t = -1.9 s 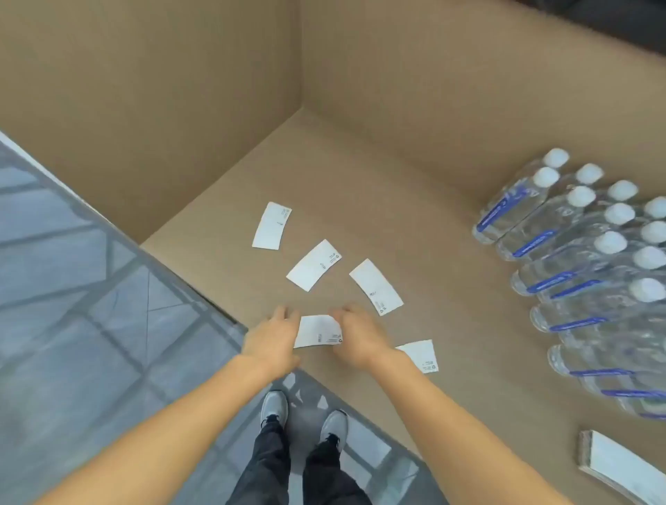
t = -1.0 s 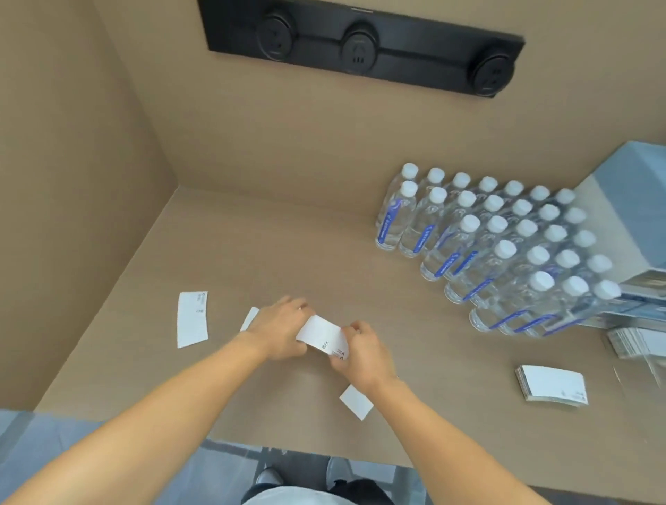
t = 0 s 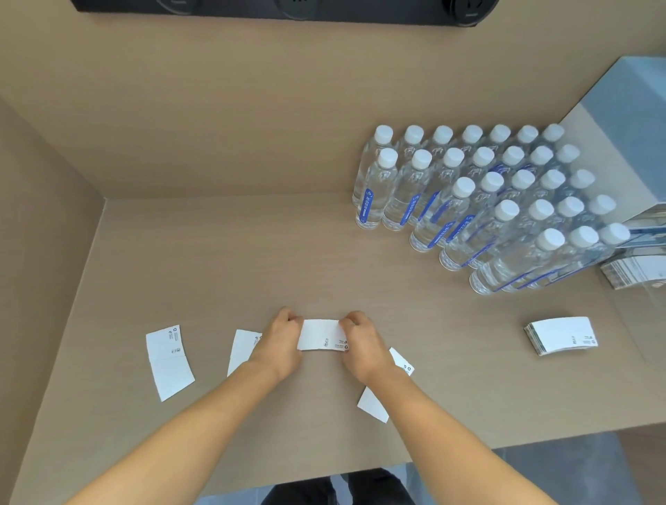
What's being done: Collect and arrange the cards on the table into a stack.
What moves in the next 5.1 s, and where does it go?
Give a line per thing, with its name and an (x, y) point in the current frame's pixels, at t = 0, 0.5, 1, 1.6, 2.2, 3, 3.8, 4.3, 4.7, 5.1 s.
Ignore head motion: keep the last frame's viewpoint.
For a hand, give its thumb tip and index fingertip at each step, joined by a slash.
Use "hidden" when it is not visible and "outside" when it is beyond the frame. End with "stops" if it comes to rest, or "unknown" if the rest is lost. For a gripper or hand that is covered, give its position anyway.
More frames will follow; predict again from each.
white card: (379, 397) (379, 397) (402, 392) (398, 390) (369, 374) (324, 334) (323, 336) (325, 341) stops
white card: (242, 352) (242, 352) (242, 352) (242, 352) (242, 352) (242, 352) (242, 352) (242, 352) (248, 365) (251, 368)
left hand: (286, 346)/(299, 330) (299, 355)/(291, 314) (375, 392)/(349, 372) (384, 415)/(366, 395) (339, 395)/(336, 365) (297, 347)/(299, 326) (286, 351)/(287, 323) (219, 381)/(199, 359) (253, 393)/(225, 388) (247, 399)/(227, 390)
right hand: (352, 346)/(344, 326) (380, 340)/(362, 314) (418, 359)/(405, 355) (416, 370)/(396, 357) (394, 383)/(392, 356) (349, 348)/(350, 328) (346, 361)/(347, 319) (271, 345)/(256, 326) (267, 340)/(235, 338) (270, 352)/(250, 343)

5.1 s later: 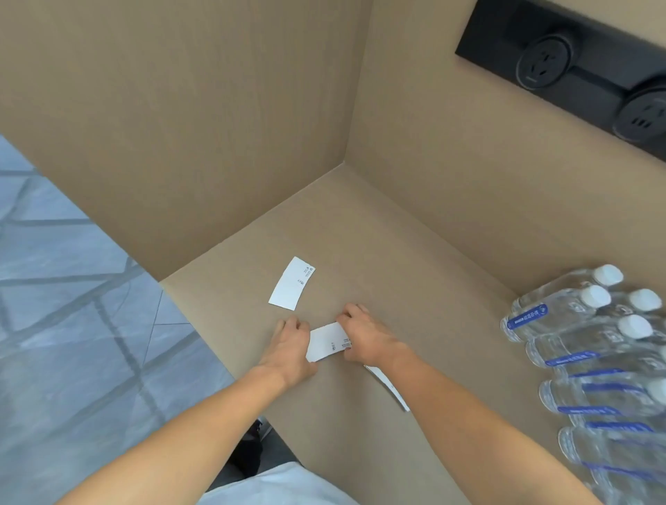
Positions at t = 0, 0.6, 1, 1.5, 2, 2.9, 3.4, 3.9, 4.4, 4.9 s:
white card: (328, 340) (391, 347) (407, 375) (391, 373) (389, 370) (393, 380) (393, 380) (393, 380) (393, 380) hidden
white card: (291, 283) (291, 283) (291, 283) (291, 283) (291, 283) (291, 285) (298, 291) (374, 318) (407, 373) (394, 377)
left hand: (312, 356)/(306, 336) (366, 346)/(385, 325) (385, 371)/(404, 352) (372, 363)/(379, 356) (360, 357)/(368, 330) (291, 302)/(271, 293) (283, 308)/(275, 290) (350, 320)/(364, 295) (383, 365)/(401, 348) (368, 363)/(379, 358)
right hand: (351, 343)/(344, 324) (400, 374)/(420, 352) (414, 402)/(434, 389) (409, 403)/(420, 386) (396, 396)/(419, 371) (316, 275)/(298, 259) (319, 291)/(312, 276) (388, 341)/(398, 321) (410, 398)/(428, 381) (409, 406)/(414, 383)

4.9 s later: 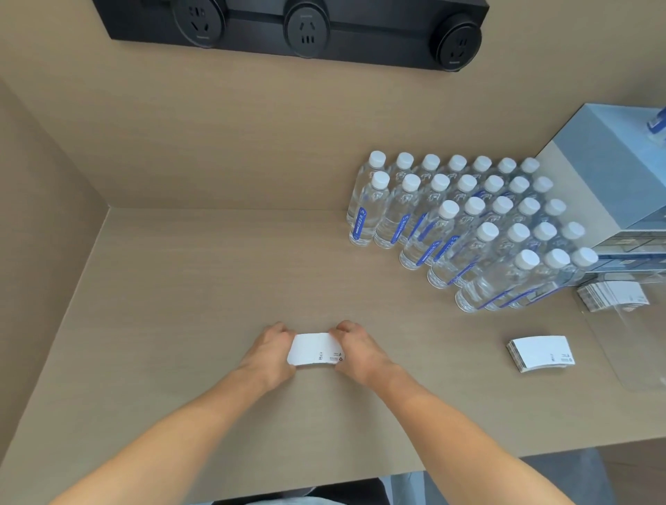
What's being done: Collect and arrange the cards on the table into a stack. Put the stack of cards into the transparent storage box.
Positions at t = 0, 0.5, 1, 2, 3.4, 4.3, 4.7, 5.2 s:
white card: (315, 349) (313, 351) (294, 365) (281, 366) (380, 361) (565, 367) (563, 349) (558, 349)
left hand: (288, 360)/(293, 348) (284, 327)/(273, 343) (262, 369)/(269, 351) (255, 344)/(258, 375) (354, 337)/(356, 336) (535, 348)/(541, 361) (531, 340)/(538, 356) (530, 346)/(544, 360)
right hand: (340, 358)/(331, 337) (337, 344)/(354, 334) (326, 373)/(323, 361) (305, 358)/(312, 354) (407, 358)/(407, 356) (601, 388)/(590, 372) (591, 358)/(586, 348) (575, 350)/(572, 342)

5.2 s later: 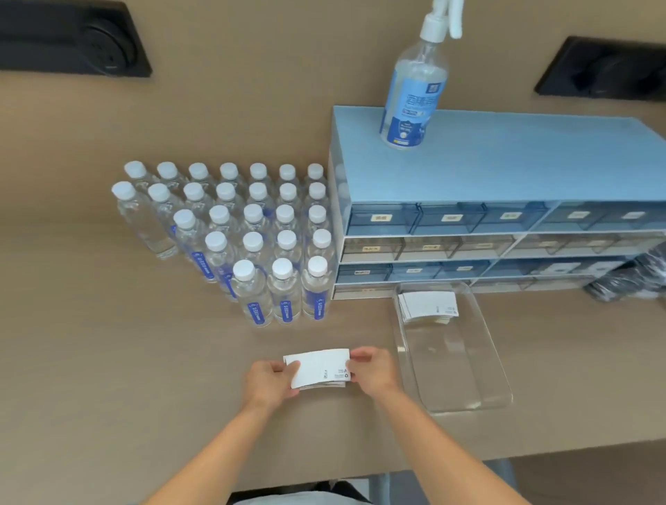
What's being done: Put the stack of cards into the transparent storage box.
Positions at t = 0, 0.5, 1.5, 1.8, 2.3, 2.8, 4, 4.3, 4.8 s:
white card: (318, 368) (317, 366) (315, 367) (317, 369) (313, 370) (314, 369) (316, 385) (328, 372) (431, 329)
stack of white cards: (323, 385) (319, 383) (317, 381) (318, 373) (313, 374) (314, 369) (316, 387) (328, 374) (432, 331)
left hand: (296, 364)/(295, 380) (312, 388)/(300, 336) (299, 389)/(299, 358) (288, 328)/(267, 355) (276, 325)/(290, 355) (299, 389)/(297, 360) (292, 394)/(298, 375) (302, 378)/(308, 364) (421, 347)/(410, 321)
right hand: (348, 369)/(342, 360) (327, 395)/(326, 335) (336, 382)/(319, 343) (336, 330)/(359, 329) (329, 333)/(332, 352) (333, 388)/(326, 353) (339, 391)/(328, 372) (345, 382)/(343, 360) (440, 344)/(439, 318)

